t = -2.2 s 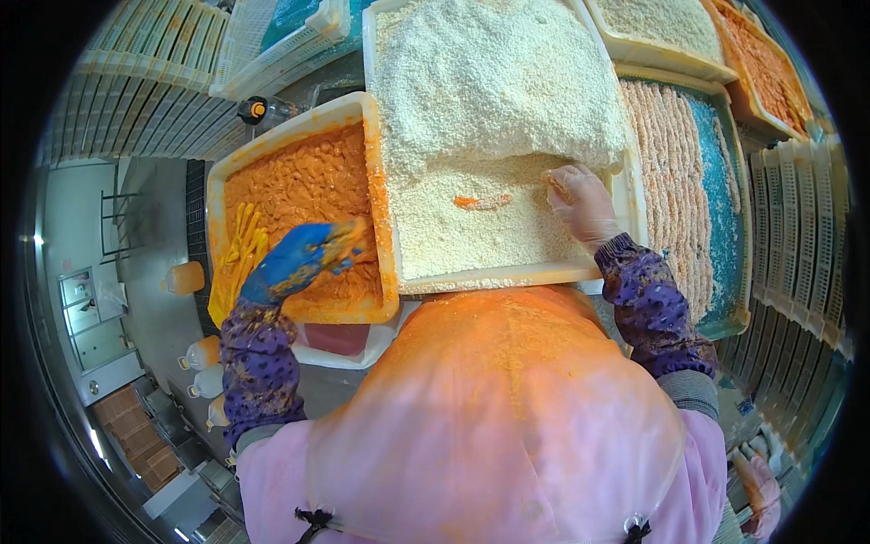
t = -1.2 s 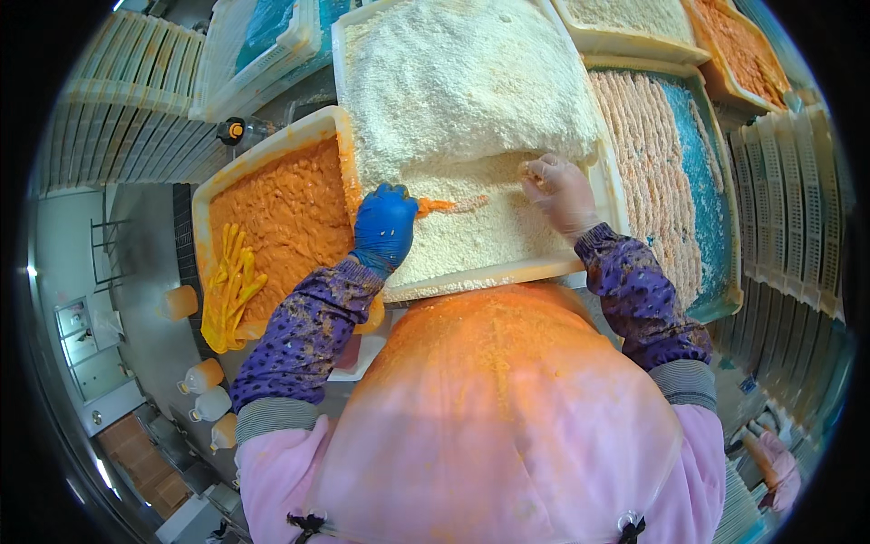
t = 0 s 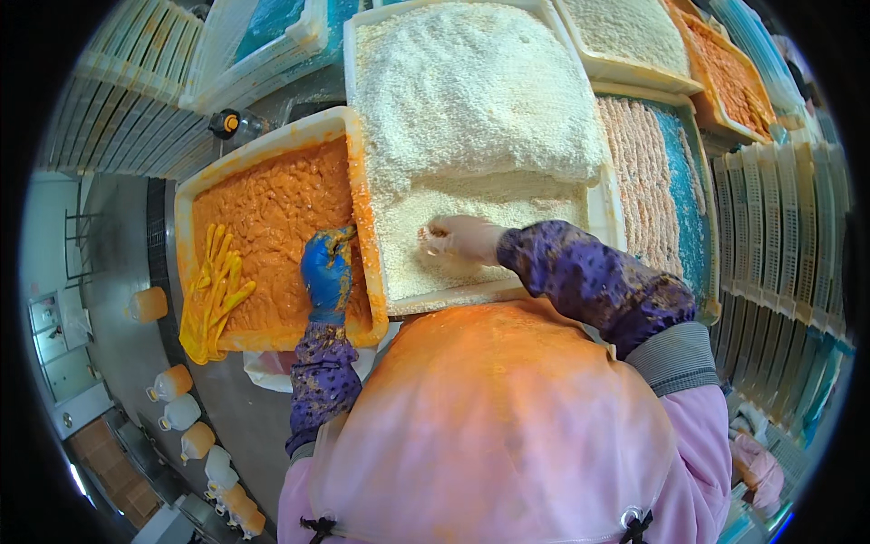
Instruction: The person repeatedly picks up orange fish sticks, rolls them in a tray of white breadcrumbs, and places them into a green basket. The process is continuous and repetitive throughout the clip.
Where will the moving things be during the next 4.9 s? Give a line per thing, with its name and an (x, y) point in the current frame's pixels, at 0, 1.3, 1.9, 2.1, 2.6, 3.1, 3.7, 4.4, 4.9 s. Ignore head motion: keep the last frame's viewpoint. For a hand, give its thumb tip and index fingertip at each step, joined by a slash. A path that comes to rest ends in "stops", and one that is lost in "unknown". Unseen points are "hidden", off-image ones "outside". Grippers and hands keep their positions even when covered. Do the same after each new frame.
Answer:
orange fish stick: (432, 239) (676, 205) (673, 207) (673, 207) (673, 207) hidden hidden hidden hidden
orange fish stick: hidden hidden hidden hidden hidden (302, 250) (297, 283) (279, 273) (476, 229)
left hand: (343, 243)/(344, 233) (303, 226)/(291, 236) (306, 227)/(302, 237) (304, 231)/(299, 240) (303, 231)/(306, 229) (300, 253)/(297, 241) (285, 305)/(282, 305) (269, 277)/(269, 253) (424, 209)/(429, 201)
right hand: (426, 248)/(430, 236) (681, 203)/(688, 200) (696, 215)/(692, 211) (692, 228)/(685, 224) (683, 207)/(679, 202) (694, 191)/(682, 181) (693, 232)/(694, 229) (513, 258)/(492, 234) (540, 215)/(537, 199)

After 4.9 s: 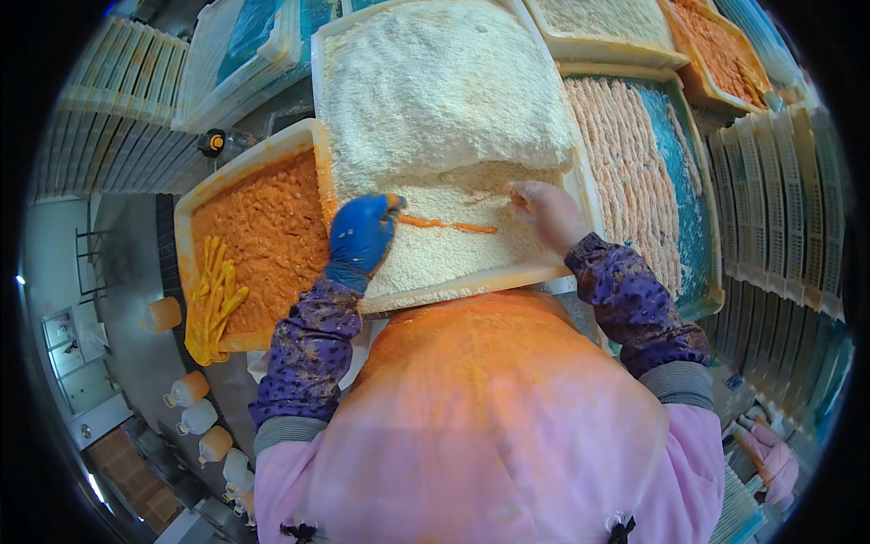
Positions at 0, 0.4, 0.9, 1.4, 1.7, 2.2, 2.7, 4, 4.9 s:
orange fish stick: (446, 224) (456, 218) (473, 208) (687, 210) (685, 215) hidden hidden hidden hidden
orange fish stick: hidden hidden hidden hidden (271, 268) (295, 243) (453, 231) (667, 117) (662, 115)
left hand: (392, 209)/(397, 201) (299, 228)/(293, 231) (307, 300)/(302, 292) (272, 268)/(272, 262) (272, 269)/(272, 260) (248, 270)/(251, 251) (359, 214)/(363, 210) (297, 278)/(298, 257) (301, 301)/(295, 289)
right hand: (516, 206)/(512, 190) (431, 245)/(435, 232) (487, 212)/(462, 214) (697, 188)/(693, 187) (697, 199)/(691, 195) (620, 175)/(615, 155) (503, 237)/(507, 220) (671, 116)/(669, 116) (660, 108)/(659, 106)

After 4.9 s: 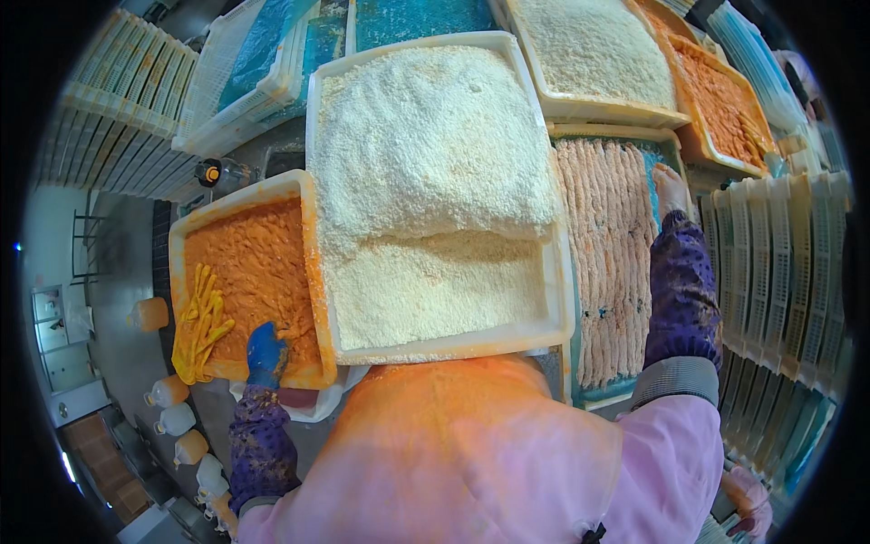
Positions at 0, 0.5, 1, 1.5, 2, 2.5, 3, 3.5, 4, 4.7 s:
orange fish stick: hidden (281, 336) (340, 302) (403, 285) (406, 299) (680, 285) (673, 287) hidden hidden hidden
orange fish stick: hidden hidden hidden hidden hidden hidden (293, 290) (297, 316) (315, 326) (401, 280)
left hand: (283, 338)/(279, 326) (265, 334)/(265, 330) (300, 342)/(313, 327) (324, 262)/(323, 259) (307, 262)/(304, 263) (298, 276)/(304, 278) (285, 305)/(283, 294) (294, 314)/(295, 306) (314, 339)/(324, 312) (358, 282)/(368, 266)
right hand: (655, 168)/(654, 165) (640, 145)/(648, 155) (668, 184)/(653, 172) (444, 306)/(449, 288) (389, 309)/(400, 292) (698, 265)/(681, 265) (675, 266)/(672, 263) (428, 325)/(414, 300) (495, 271)/(493, 254) (441, 280)/(432, 266)

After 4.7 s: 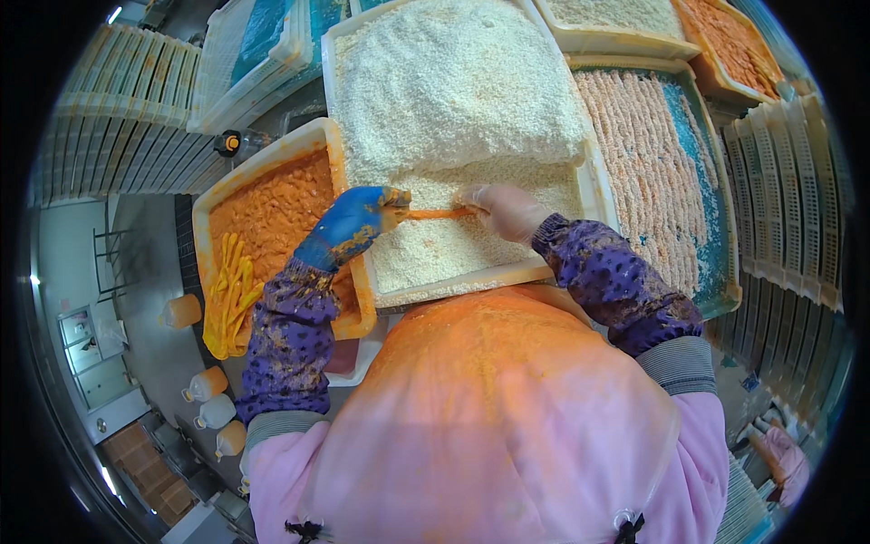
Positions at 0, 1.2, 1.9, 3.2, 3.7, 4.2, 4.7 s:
orange fish stick: (438, 214) (423, 224) (597, 221) hidden hidden hidden hidden
orange fish stick: hidden hidden hidden (262, 212) (246, 233) (454, 218) (487, 216)
left hand: (394, 214)/(402, 200) (293, 204)/(291, 192) (285, 214)/(280, 207) (243, 227)/(247, 219) (191, 247)/(192, 226) (357, 206)/(358, 199) (297, 273)/(296, 268)
right hand: (478, 213)/(467, 200) (421, 235)/(424, 216) (603, 208)/(579, 196) (641, 198)/(632, 182) (506, 237)/(498, 229) (514, 214)/(512, 191) (472, 246)/(485, 229)

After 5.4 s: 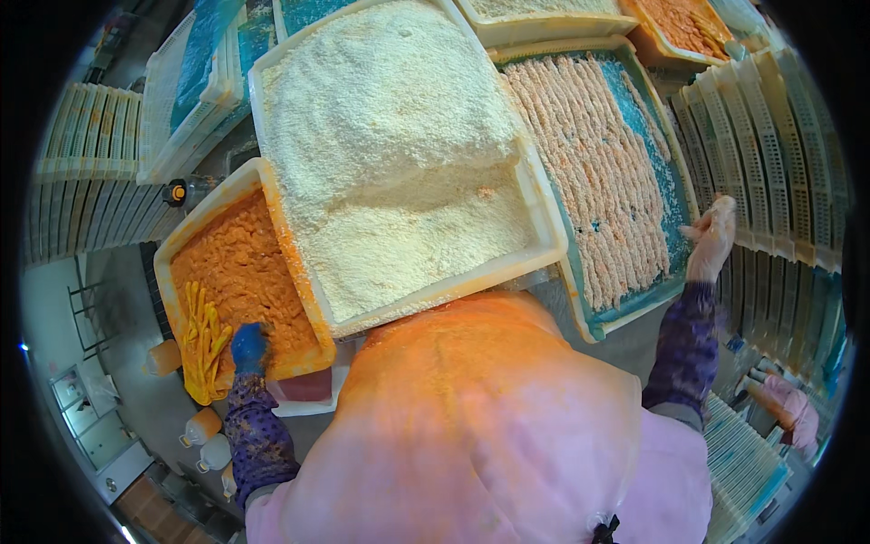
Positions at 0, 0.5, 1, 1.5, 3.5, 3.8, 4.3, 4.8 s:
orange fish stick: (712, 214) (669, 203) hidden hidden hidden hidden hidden hidden
orange fish stick: hidden hidden (257, 322) (249, 294) (368, 230) (395, 236) (370, 260) (706, 188)
left hand: (263, 339)/(264, 326) (269, 341)/(265, 327) (254, 322)/(250, 312) (218, 319)/(212, 303) (311, 237)/(314, 226) (255, 286)/(254, 273) (221, 296)/(217, 296) (224, 326)/(221, 320)
right hand: (725, 198)/(714, 190) (678, 178)/(673, 173) (660, 189)/(655, 182) (477, 219)/(465, 208) (392, 261)/(382, 239) (393, 267)/(390, 232) (359, 260)/(351, 262) (703, 190)/(700, 179)

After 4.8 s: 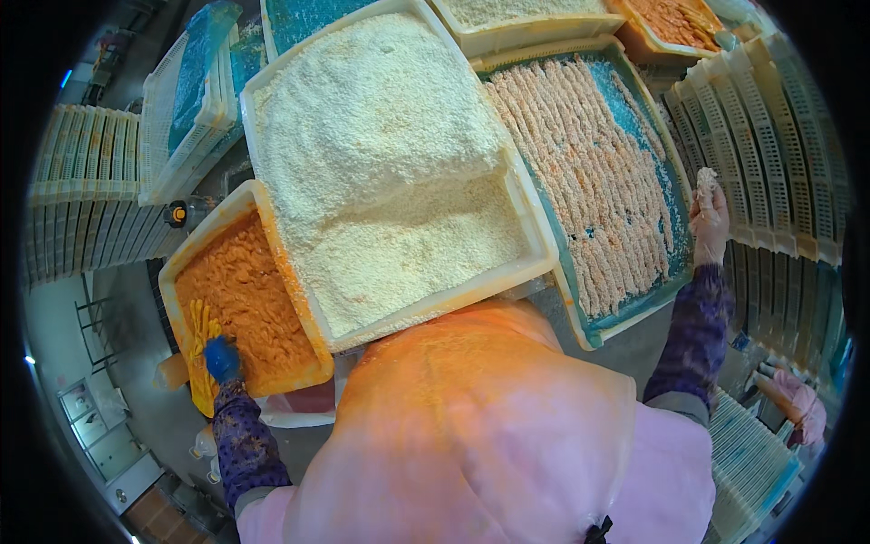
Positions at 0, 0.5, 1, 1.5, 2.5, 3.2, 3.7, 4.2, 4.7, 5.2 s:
orange fish stick: (705, 188) (680, 222) (682, 234) (681, 236) hidden hidden hidden hidden hidden hidden
orange fish stick: hidden hidden (241, 345) (263, 323) (187, 341) (350, 260) (342, 255) (352, 235) (388, 248) (415, 246)
left hand: (232, 337)/(229, 331) (248, 353)/(243, 346) (231, 345)/(236, 341) (231, 318)/(225, 305) (172, 362)/(163, 343) (257, 290)/(254, 279) (309, 285)/(313, 264) (294, 277)/(295, 264) (266, 301)/(258, 290) (258, 297)/(250, 285)
right hand: (702, 190)/(699, 179) (688, 205)/(682, 201) (695, 212)/(690, 212) (684, 224)/(687, 224) (432, 235)/(435, 215) (469, 176)/(460, 184) (350, 269)/(349, 255) (347, 250)/(343, 238) (443, 260)/(448, 233) (411, 259)/(413, 239)

